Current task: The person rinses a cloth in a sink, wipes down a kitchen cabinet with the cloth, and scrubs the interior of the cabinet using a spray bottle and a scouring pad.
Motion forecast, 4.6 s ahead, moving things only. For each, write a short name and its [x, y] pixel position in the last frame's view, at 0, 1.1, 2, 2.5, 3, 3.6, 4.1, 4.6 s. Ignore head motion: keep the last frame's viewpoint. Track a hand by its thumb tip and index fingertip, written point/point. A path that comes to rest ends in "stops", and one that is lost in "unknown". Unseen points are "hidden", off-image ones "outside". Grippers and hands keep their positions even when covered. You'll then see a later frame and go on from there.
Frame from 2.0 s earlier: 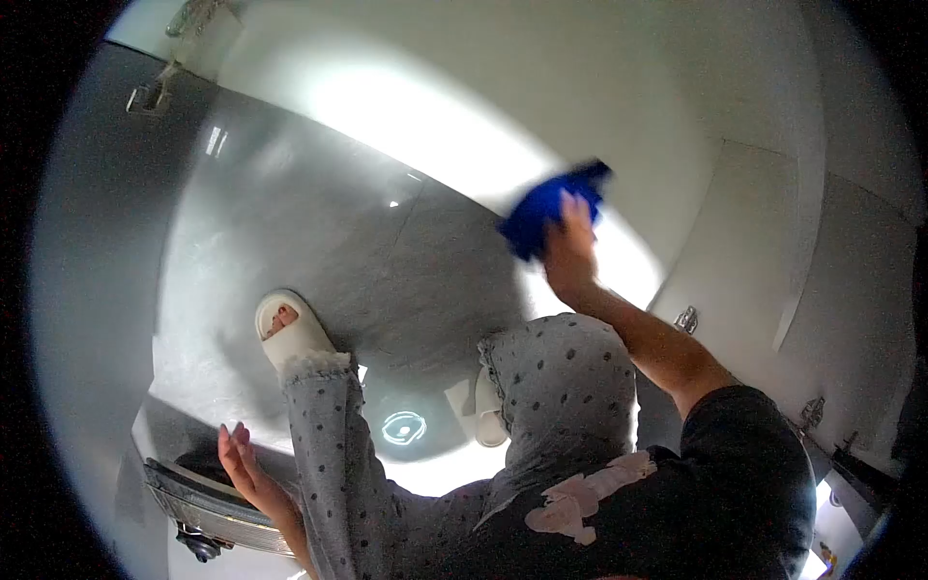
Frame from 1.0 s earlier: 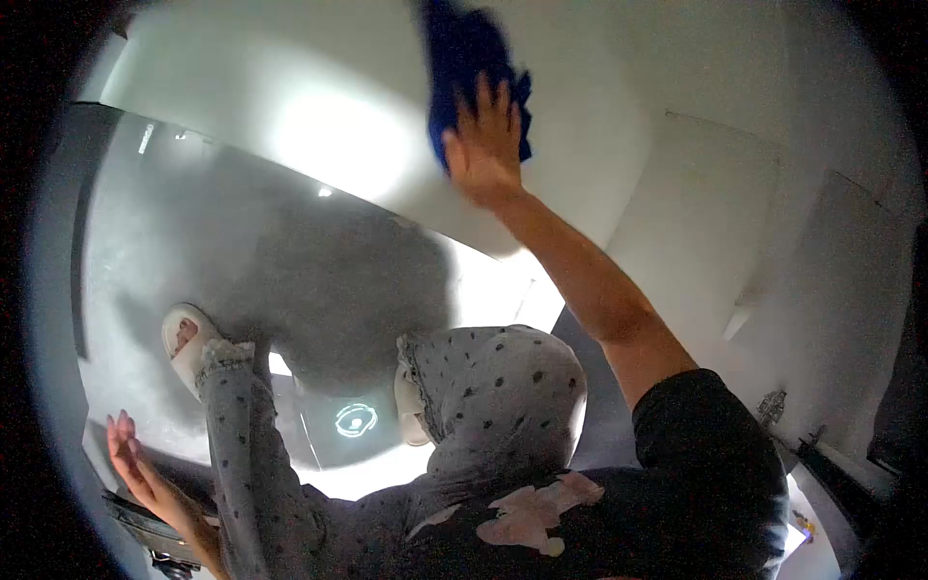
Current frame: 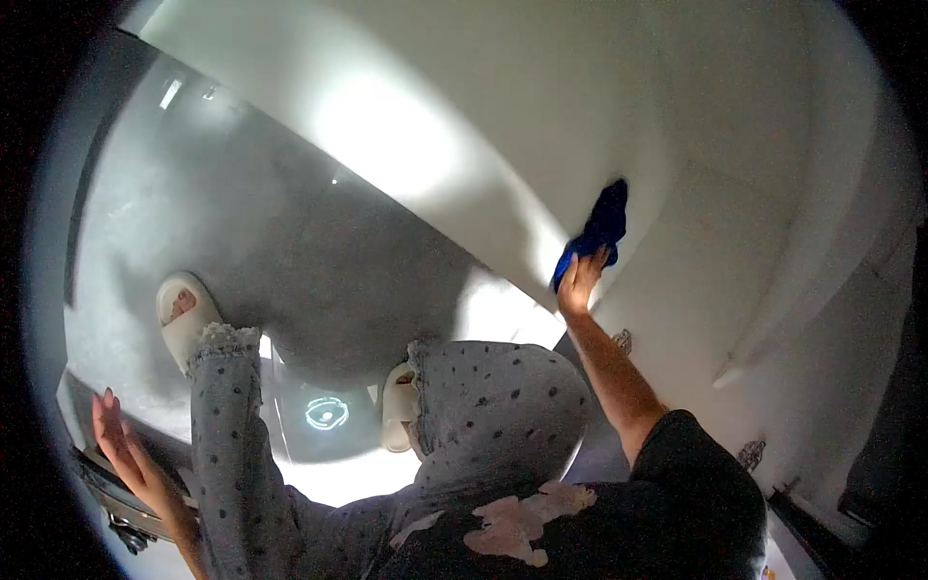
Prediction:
blue cloth: [597, 232] [487, 148] [529, 186] [544, 200] [543, 177] [548, 232] [545, 205] outside
left hand: [119, 429]/[97, 399] [118, 423]/[93, 394] [120, 428]/[95, 400] [111, 431]/[83, 407] [116, 421]/[88, 394] [115, 419]/[86, 392] [123, 429]/[92, 404] [137, 465]/[122, 446]
right hand: [578, 247]/[599, 230] [466, 195]/[485, 166] [506, 231]/[523, 193] [518, 246]/[535, 207] [519, 216]/[544, 186] [523, 253]/[553, 228] [536, 221]/[562, 197] outside

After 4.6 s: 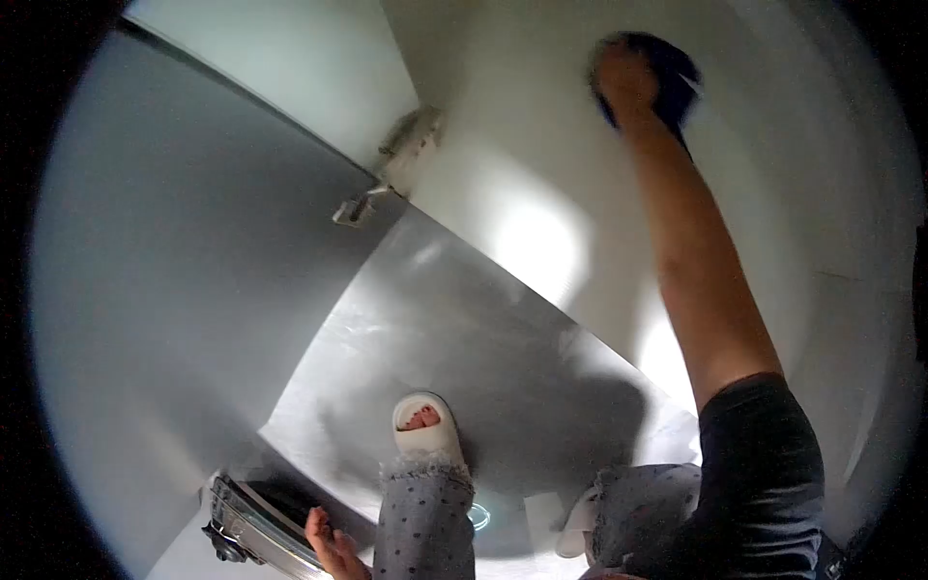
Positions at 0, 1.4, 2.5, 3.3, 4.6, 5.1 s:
blue cloth: [655, 80] outside outside [648, 15] outside [545, 73]
left hand: [327, 529]/[311, 510] [564, 211]/[541, 155] [594, 218]/[572, 151] [654, 268]/[644, 212] [600, 231]/[587, 170] [602, 238]/[598, 177]
right hand: [608, 64]/[614, 63] [562, 10]/outside outside outside outside [486, 24]/[491, 8]

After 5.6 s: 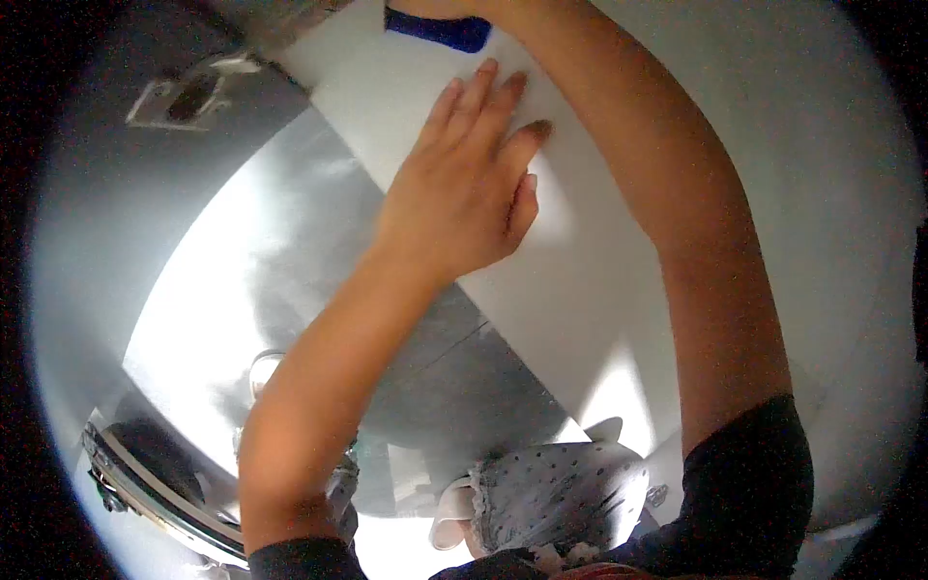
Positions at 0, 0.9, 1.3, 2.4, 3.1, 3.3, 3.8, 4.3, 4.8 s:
blue cloth: [582, 5] [626, 99] outside [754, 224] [589, 274] [729, 268] [675, 345] [594, 327] [615, 299]

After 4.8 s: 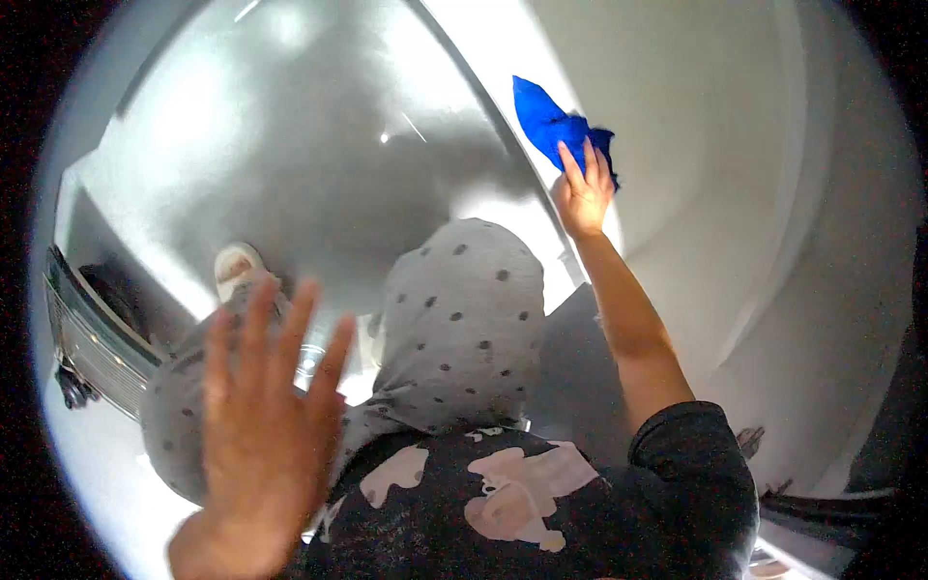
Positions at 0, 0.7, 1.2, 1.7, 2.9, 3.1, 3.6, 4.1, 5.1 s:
blue cloth: [563, 130] [509, 267] [435, 479] outside outside outside [714, 518] [734, 494] [744, 483]
left hand: [321, 395]/[331, 325] [335, 398]/[350, 357] [299, 531]/[296, 475] unknown
right hand: [565, 176]/[560, 146] [556, 283]/[530, 256] outside/[441, 506] unknown

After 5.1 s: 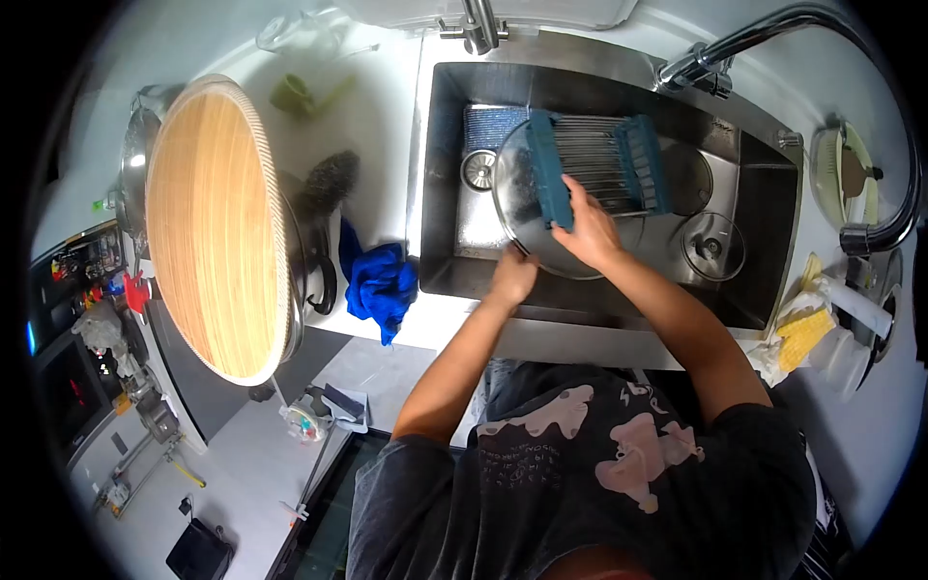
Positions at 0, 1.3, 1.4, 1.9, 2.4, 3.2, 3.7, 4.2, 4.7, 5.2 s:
steel wool scouring pad: hidden [487, 238] [480, 240] [509, 236] [495, 206] [461, 263] [461, 272] [543, 254] [237, 426] [179, 381]
teal and steel drain rack: [597, 168] [646, 176] [646, 176] [646, 176] [646, 176] [646, 176] [646, 176] hidden hidden hidden
large glass pot lid: [568, 200] [618, 201] [618, 201] [618, 201] [618, 201] [618, 201] [618, 201] hidden hidden hidden
left hand: [532, 256]/[526, 246] [472, 243]/[478, 238] [461, 248]/[471, 241] [493, 248]/[486, 237] [425, 386]/[422, 359] [354, 448]/[351, 439] [387, 513]/[383, 506] [347, 531]/[342, 526] [259, 493]/[247, 476] [179, 391]/[177, 373]
right hand: [558, 227]/[573, 177] [553, 268]/[561, 210] [536, 258]/[539, 200] [510, 240]/[520, 205] [500, 179]/[498, 171] [479, 272]/[453, 247] [469, 285]/[452, 268] [539, 248]/[538, 233] [242, 446]/[238, 434] [179, 389]/[173, 375]

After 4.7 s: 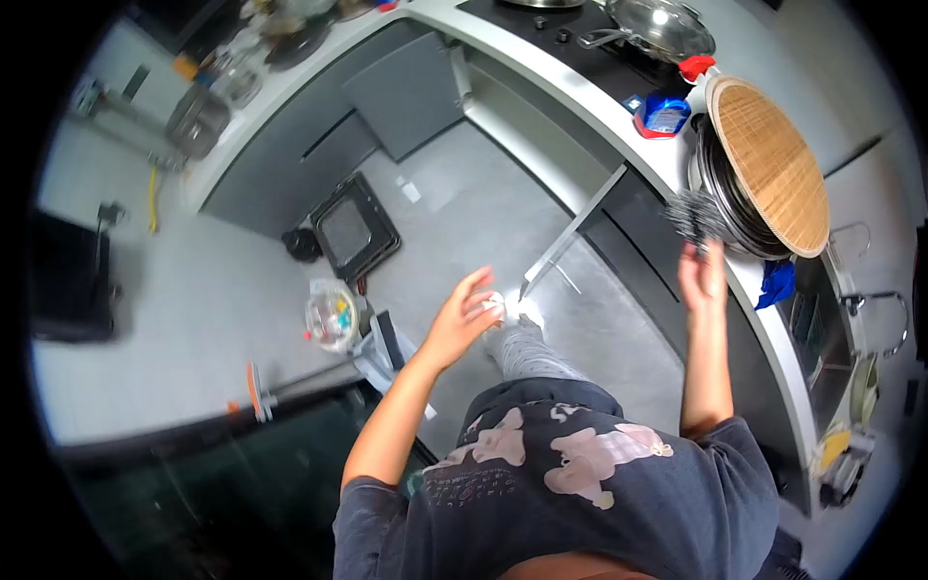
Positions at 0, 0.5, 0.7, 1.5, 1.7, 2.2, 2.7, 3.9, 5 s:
steel wool scouring pad: [696, 219] [495, 89] [507, 97] [502, 122] [514, 135] [550, 162] [584, 167] [563, 150] hidden
blue spray bottle with red trigger: [667, 109] [667, 109] [667, 109] [646, 114] [593, 155] [533, 195] [563, 197] [582, 180] [572, 168]
left hand: [497, 312]/[484, 270] [493, 93]/[493, 88] [499, 96]/[504, 96] [498, 115]/[499, 121] [513, 128]/[513, 134] [551, 157]/[548, 161] [584, 160]/[587, 166] [566, 148]/[568, 154] unknown
right hand: [707, 236]/[709, 226] [498, 93]/[511, 81] [545, 90]/[578, 86] [662, 78]/[689, 85] [604, 116]/[630, 122] [541, 186]/[553, 192] [569, 181]/[580, 187] [593, 161]/[599, 165] [584, 159]/[591, 164]

